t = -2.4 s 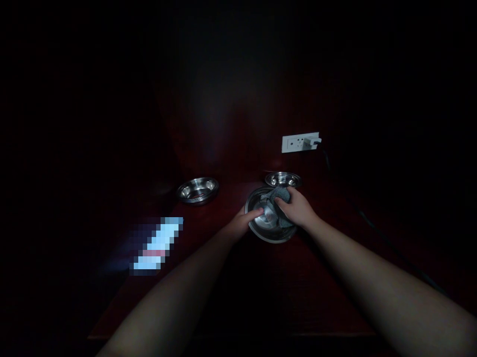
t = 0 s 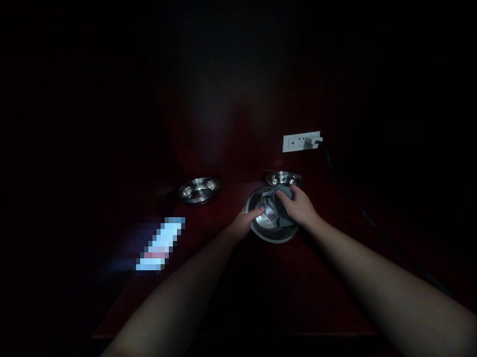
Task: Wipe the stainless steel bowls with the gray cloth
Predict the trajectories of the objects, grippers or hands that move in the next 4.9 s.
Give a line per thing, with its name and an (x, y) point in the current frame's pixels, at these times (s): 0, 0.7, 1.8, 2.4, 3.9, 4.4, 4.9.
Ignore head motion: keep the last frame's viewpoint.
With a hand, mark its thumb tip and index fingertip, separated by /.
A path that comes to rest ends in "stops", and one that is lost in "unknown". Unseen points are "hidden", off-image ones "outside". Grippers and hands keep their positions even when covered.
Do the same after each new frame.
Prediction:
stainless steel bowl: (272, 214) (273, 215) (269, 210) (272, 216) (272, 203) (273, 204) (274, 206)

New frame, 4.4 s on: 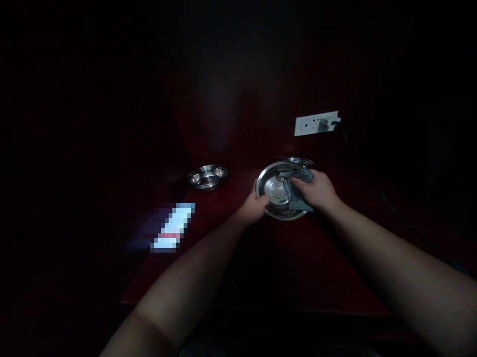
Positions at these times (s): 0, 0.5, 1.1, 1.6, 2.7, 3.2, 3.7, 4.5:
right hand: (292, 180)/(294, 177) (292, 180)/(294, 177) (292, 179)/(294, 176) (292, 178)/(293, 176) (292, 178)/(293, 176) (294, 174)/(296, 177) (305, 166)/(301, 174) (302, 168)/(305, 174)

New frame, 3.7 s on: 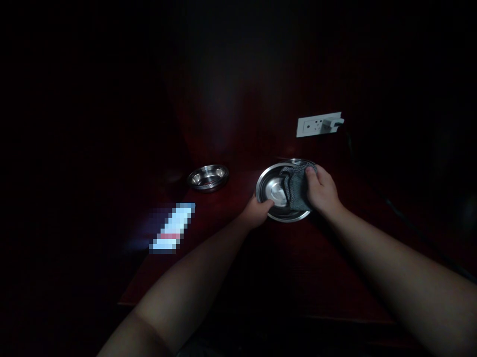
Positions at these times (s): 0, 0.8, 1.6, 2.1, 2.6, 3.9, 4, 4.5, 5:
stainless steel bowl: (285, 192) (285, 190) (285, 188) (284, 187) (278, 182) (274, 175) (274, 176) (279, 174) (280, 173)
gray cloth: (297, 187) (298, 186) (296, 184) (298, 184) (288, 189) (285, 187) (285, 188) (295, 182) (299, 179)
left hand: (274, 203)/(272, 190) (275, 203)/(277, 192) (272, 200)/(267, 176) (268, 196)/(269, 177) (264, 185)/(254, 175) (266, 190)/(262, 172) (265, 190)/(263, 173) (278, 204)/(269, 173) (275, 201)/(275, 189)
right hand: (307, 167)/(302, 175) (304, 169)/(307, 176) (305, 168)/(305, 174) (305, 169)/(298, 169) (294, 176)/(291, 168) (290, 179)/(288, 171) (289, 180)/(287, 172) (301, 173)/(300, 170) (305, 169)/(307, 172)

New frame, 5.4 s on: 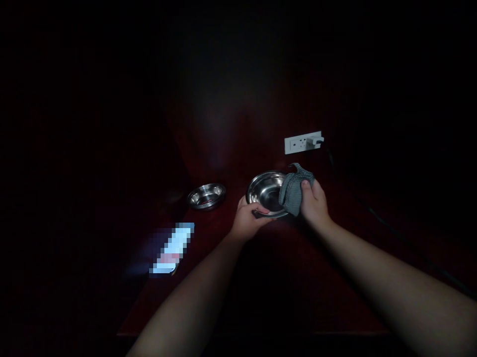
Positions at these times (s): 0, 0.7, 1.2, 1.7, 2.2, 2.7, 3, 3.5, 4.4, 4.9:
stainless steel bowl: (270, 194) (283, 196) (274, 204) (269, 216) (273, 226) (272, 223) (273, 222) (278, 232) (271, 215) (271, 214)
gray cloth: (296, 190) (302, 189) (291, 202) (286, 212) (284, 218) (282, 211) (277, 209) (284, 221) (283, 210) (285, 210)
left hand: (273, 219)/(267, 214) (274, 214)/(283, 211) (267, 206)/(276, 206) (252, 198)/(261, 210) (257, 199)/(264, 205) (253, 199)/(261, 204) (252, 198)/(260, 203) (259, 202)/(268, 206) (252, 200)/(263, 199) (252, 199)/(263, 199)
right hand: (304, 181)/(298, 181) (301, 182)/(296, 179) (292, 187)/(284, 188) (281, 194)/(273, 194) (278, 203)/(267, 196) (278, 198)/(275, 199) (275, 204)/(268, 193) (275, 203)/(266, 201) (279, 194)/(272, 190) (279, 195)/(274, 189)

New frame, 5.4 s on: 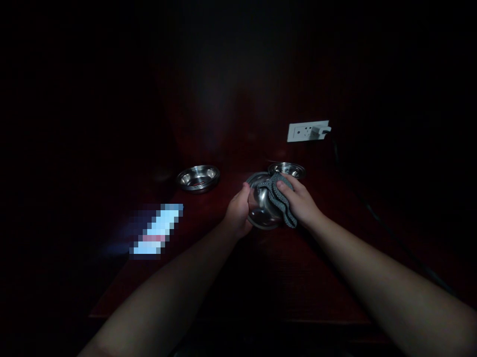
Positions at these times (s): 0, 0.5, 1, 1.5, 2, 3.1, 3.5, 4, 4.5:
left hand: (247, 184)/(261, 185) (249, 183)/(265, 187) (250, 183)/(269, 188) (247, 185)/(256, 187) (251, 184)/(258, 190) (272, 210)/(266, 184) (262, 193)/(262, 184) (273, 204)/(260, 188) (270, 199)/(258, 184)
right hand: (278, 183)/(274, 177) (275, 187)/(272, 176) (273, 190)/(270, 177) (275, 187)/(273, 174) (270, 199)/(266, 178) (275, 193)/(270, 177) (277, 183)/(271, 177) (283, 178)/(276, 179) (279, 180)/(274, 180)

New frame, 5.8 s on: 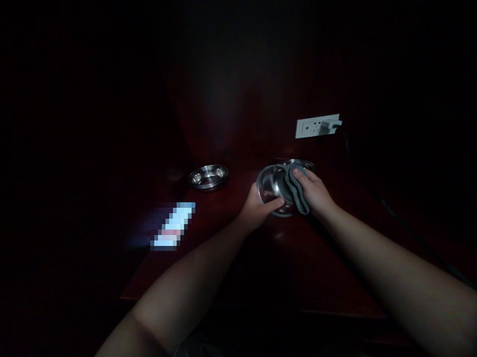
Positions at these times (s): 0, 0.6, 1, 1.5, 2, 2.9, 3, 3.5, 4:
left hand: (285, 203)/(273, 181) (276, 194)/(269, 180) (272, 194)/(267, 180) (270, 192)/(265, 183) (269, 191)/(266, 184) (272, 192)/(267, 184) (274, 192)/(267, 184) (278, 196)/(267, 185) (273, 196)/(266, 186)
right hand: (295, 170)/(289, 170) (292, 172)/(285, 172) (290, 175)/(284, 172) (289, 175)/(283, 172) (288, 176)/(283, 172) (287, 176)/(284, 171) (286, 178)/(286, 169) (281, 184)/(287, 167) (281, 184)/(287, 169)

